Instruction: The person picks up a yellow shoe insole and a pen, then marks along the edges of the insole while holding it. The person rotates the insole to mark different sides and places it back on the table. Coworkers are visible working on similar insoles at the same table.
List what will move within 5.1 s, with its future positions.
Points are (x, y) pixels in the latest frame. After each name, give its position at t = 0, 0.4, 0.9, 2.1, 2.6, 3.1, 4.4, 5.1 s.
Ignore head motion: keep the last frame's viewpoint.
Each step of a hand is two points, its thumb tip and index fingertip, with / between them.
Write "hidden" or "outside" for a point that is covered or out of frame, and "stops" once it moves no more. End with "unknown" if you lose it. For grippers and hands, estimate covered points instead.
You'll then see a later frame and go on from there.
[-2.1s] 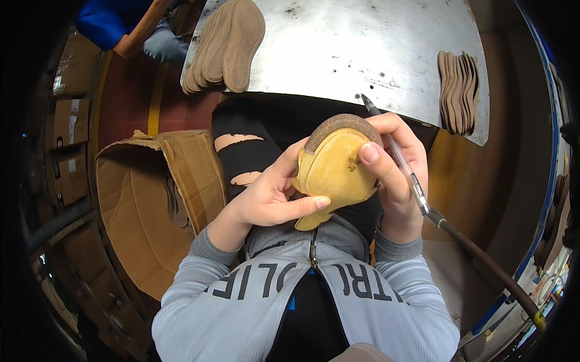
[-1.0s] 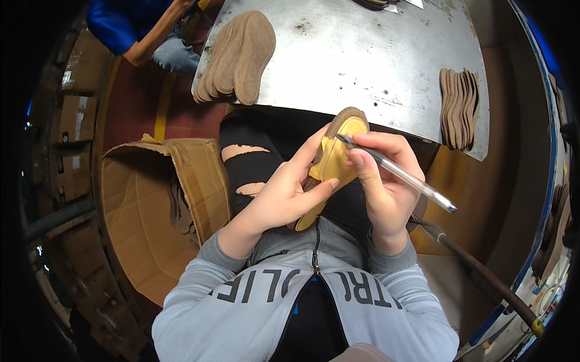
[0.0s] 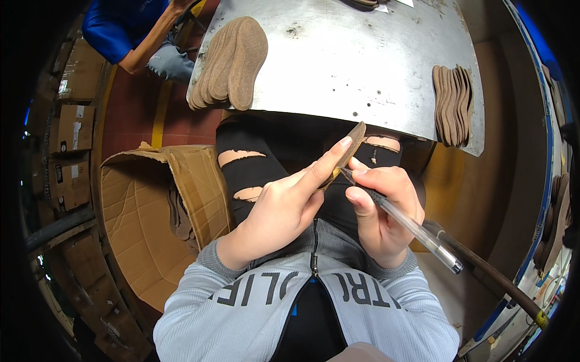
yellow insole template stacked with brown insoles: (339, 167) (336, 167) (337, 169) (349, 157) (345, 155) (346, 156) (323, 162) (314, 170)
clear pen with black grip: (401, 218) (403, 216) (407, 216) (364, 232) (362, 230) (367, 234) (405, 145) (437, 175)
left hand: (317, 191)/(344, 139) (314, 192)/(342, 142) (327, 196)/(347, 140) (343, 183)/(353, 118) (337, 178)/(347, 119) (343, 184)/(345, 117) (319, 170)/(299, 109) (307, 194)/(287, 118)
right hand: (337, 194)/(358, 174) (337, 189)/(356, 172) (345, 185)/(361, 173) (330, 201)/(339, 192) (326, 197)/(334, 189) (329, 196)/(337, 192) (409, 135)/(390, 129) (388, 168)/(385, 167)

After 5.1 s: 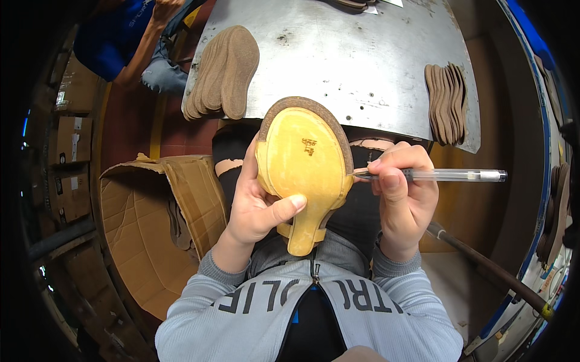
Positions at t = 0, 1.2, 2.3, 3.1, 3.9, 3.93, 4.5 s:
yellow insole template stacked with brown insoles: (306, 176) (304, 171) (293, 179) (290, 176) (296, 172) stops
clear pen with black grip: (430, 175) (432, 186) (434, 194) (432, 167) (394, 146) (394, 147) (396, 155)
left hand: (300, 200)/(278, 126) (299, 204)/(265, 128) (284, 212)/(257, 137) (286, 204)/(263, 132) (277, 150)/(264, 121) (277, 150)/(264, 121) (275, 155)/(257, 122)
right hand: (379, 170)/(376, 169) (365, 173)/(371, 170) (366, 182)/(369, 179) (390, 159)/(381, 159) (339, 149)/(336, 146) stops

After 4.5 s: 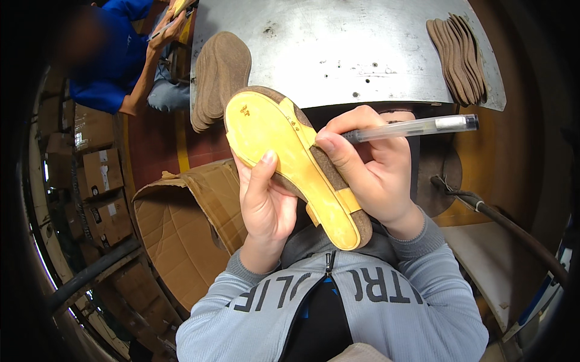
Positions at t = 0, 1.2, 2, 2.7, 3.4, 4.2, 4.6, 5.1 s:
yellow insole template stacked with brown insoles: (295, 165) (281, 177) (281, 178) (281, 179) (258, 129) (327, 177) stops
clear pen with black grip: (397, 129) (418, 146) (420, 153) (422, 159) (377, 184) (407, 138) (401, 141) (394, 141)
left hand: (270, 154)/(250, 123) (246, 182)/(263, 145) unknown
right hand: (323, 138)/(325, 136) (343, 159)/(340, 152) (346, 164)/(344, 156) (348, 170)/(344, 160) (324, 189)/(323, 164) (342, 142)/(348, 123) (335, 142)/(341, 125) (336, 144)/(343, 126)

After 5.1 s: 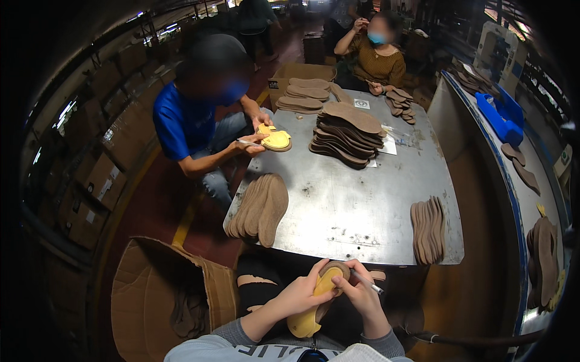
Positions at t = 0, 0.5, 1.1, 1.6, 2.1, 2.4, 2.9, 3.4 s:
yellow insole template stacked with brown insoles: (319, 297) (327, 291) (329, 287) (330, 295) (329, 297) (329, 299) (328, 294) (333, 293)
clear pen with black grip: (368, 283) (383, 274) (373, 270) (381, 278) (383, 287) (384, 288) (384, 287) (385, 278)
left hand: (334, 293)/(324, 261) (327, 282)/(323, 257) (321, 285)/(318, 286) (318, 297)/(314, 297) (315, 303)/(311, 301) (314, 307)/(313, 303) (318, 301)/(315, 278) (334, 312)/(327, 288)
right hand: (333, 280)/(338, 271) (344, 270)/(347, 261) (345, 263)/(347, 255) (349, 274)/(351, 263) (353, 282)/(353, 269) (355, 288)/(356, 272) (349, 282)/(354, 273) (355, 274)/(359, 267)

